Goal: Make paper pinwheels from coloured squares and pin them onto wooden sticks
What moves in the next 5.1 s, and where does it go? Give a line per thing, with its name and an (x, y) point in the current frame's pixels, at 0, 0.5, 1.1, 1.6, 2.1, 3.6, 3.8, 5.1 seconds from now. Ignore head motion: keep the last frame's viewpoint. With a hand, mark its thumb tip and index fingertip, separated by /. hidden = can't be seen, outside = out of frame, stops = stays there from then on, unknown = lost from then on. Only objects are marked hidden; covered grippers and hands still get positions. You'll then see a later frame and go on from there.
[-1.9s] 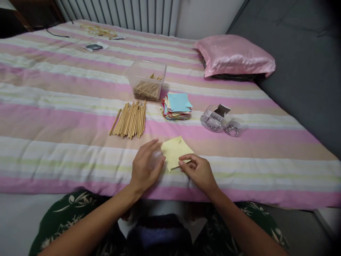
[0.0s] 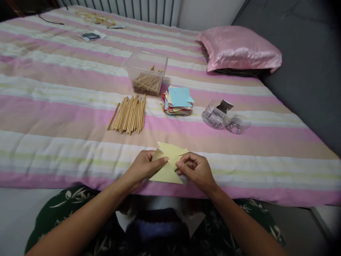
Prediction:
left hand: (170, 158)/(170, 162) (171, 162)/(171, 163) (171, 161)/(169, 164) (172, 164)/(168, 164) (172, 161)/(169, 159) (167, 156)/(167, 150) (168, 157)/(168, 150) (171, 158)/(171, 153)
right hand: (177, 163)/(181, 165) (176, 163)/(180, 165) (176, 166)/(180, 168) (175, 167)/(181, 168) (173, 164)/(177, 151) (173, 165)/(173, 166) (174, 163)/(175, 167) (174, 162)/(176, 166)

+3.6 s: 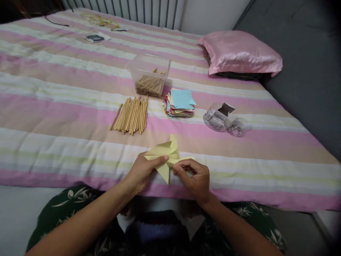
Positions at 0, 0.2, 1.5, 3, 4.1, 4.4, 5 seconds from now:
yellow paper pinwheel: (168, 157) (169, 158) (170, 160) (174, 170) (172, 162) (164, 153) (166, 154)
left hand: (169, 157)/(170, 151) (170, 158)/(170, 151) (173, 160)/(174, 154) (176, 170)/(173, 171) (172, 159)/(172, 159) (165, 151)/(165, 149) (166, 152)/(167, 149)
right hand: (175, 166)/(175, 167) (176, 164)/(177, 168) (176, 163)/(178, 167) (177, 169)/(179, 150) (184, 157)/(189, 143) (184, 167)/(183, 162) (168, 172)/(165, 168)

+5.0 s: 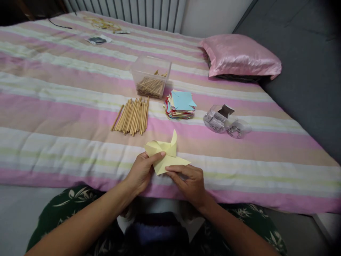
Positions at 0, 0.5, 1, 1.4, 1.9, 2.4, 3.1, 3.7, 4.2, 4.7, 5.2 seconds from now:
yellow paper pinwheel: (166, 154) (168, 156) (170, 156) (172, 157) (172, 156) (170, 156) (169, 157) (172, 159) (177, 160) (174, 172) (167, 157)
left hand: (167, 153)/(167, 150) (169, 156)/(169, 156) (171, 157)/(168, 165) (173, 160)/(169, 168) (173, 158)/(169, 168) (170, 157)/(168, 159) (170, 156)/(168, 154) (174, 160)/(172, 165) (172, 159)/(175, 160) (174, 174)/(172, 173) (168, 156)/(166, 159)
right hand: (169, 172)/(165, 169) (174, 165)/(175, 167) (176, 163)/(178, 166) (176, 162)/(178, 167) (176, 163)/(177, 166) (175, 163)/(180, 162) (178, 162)/(188, 150) (175, 162)/(175, 166) (179, 160)/(181, 168) (172, 173)/(175, 173) (186, 160)/(190, 151)

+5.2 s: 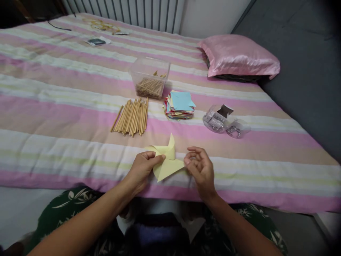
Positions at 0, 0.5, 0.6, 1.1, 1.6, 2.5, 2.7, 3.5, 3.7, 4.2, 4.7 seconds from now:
yellow paper pinwheel: (167, 157) (166, 157) (166, 157) (167, 157) (169, 158) (166, 155) (158, 149) (154, 144) (154, 144) stops
left hand: (167, 156)/(166, 159) (166, 155)/(165, 159) (166, 156)/(165, 159) (168, 156)/(166, 162) (170, 158)/(164, 169) (167, 155)/(162, 161) (159, 150)/(154, 154) (155, 145)/(150, 149) (155, 146)/(151, 148) (157, 147)/(153, 149) (158, 147)/(154, 149)
right hand: (186, 160)/(189, 151) (168, 175)/(165, 170) (167, 176)/(166, 172) (171, 166)/(172, 169) (173, 163)/(175, 167) (173, 166)/(174, 164) (185, 157)/(186, 153) (235, 131)/(237, 126) (231, 133)/(235, 133) (232, 136)/(234, 138) (232, 133)/(235, 133)

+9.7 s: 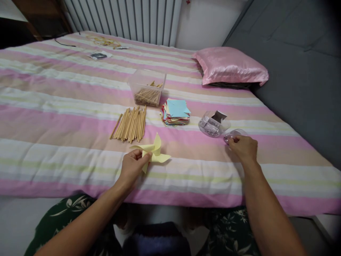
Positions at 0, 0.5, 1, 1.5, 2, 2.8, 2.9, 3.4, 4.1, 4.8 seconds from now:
yellow paper pinwheel: (152, 153) (152, 153) (152, 153) (152, 153) (153, 153) (153, 153) (153, 153) (153, 153) (165, 162) (166, 165)
small metal pin: hidden hidden hidden hidden (238, 130) (186, 151) (186, 152) (185, 151) (167, 172) (167, 171)
left hand: (155, 154)/(152, 155) (155, 153)/(152, 155) (155, 153)/(152, 155) (155, 153)/(152, 155) (155, 153)/(152, 155) (156, 153)/(152, 155) (156, 153)/(153, 155) (156, 154)/(153, 156) (167, 164)/(158, 172) (169, 168)/(169, 170)
right hand: (230, 138)/(230, 141) (231, 139)/(232, 137) (231, 139)/(235, 136) (233, 138)/(236, 133) (240, 129)/(243, 125) (191, 154)/(187, 150) (190, 155)/(186, 153) (190, 152)/(185, 153) (169, 171)/(168, 171) (169, 171)/(168, 170)

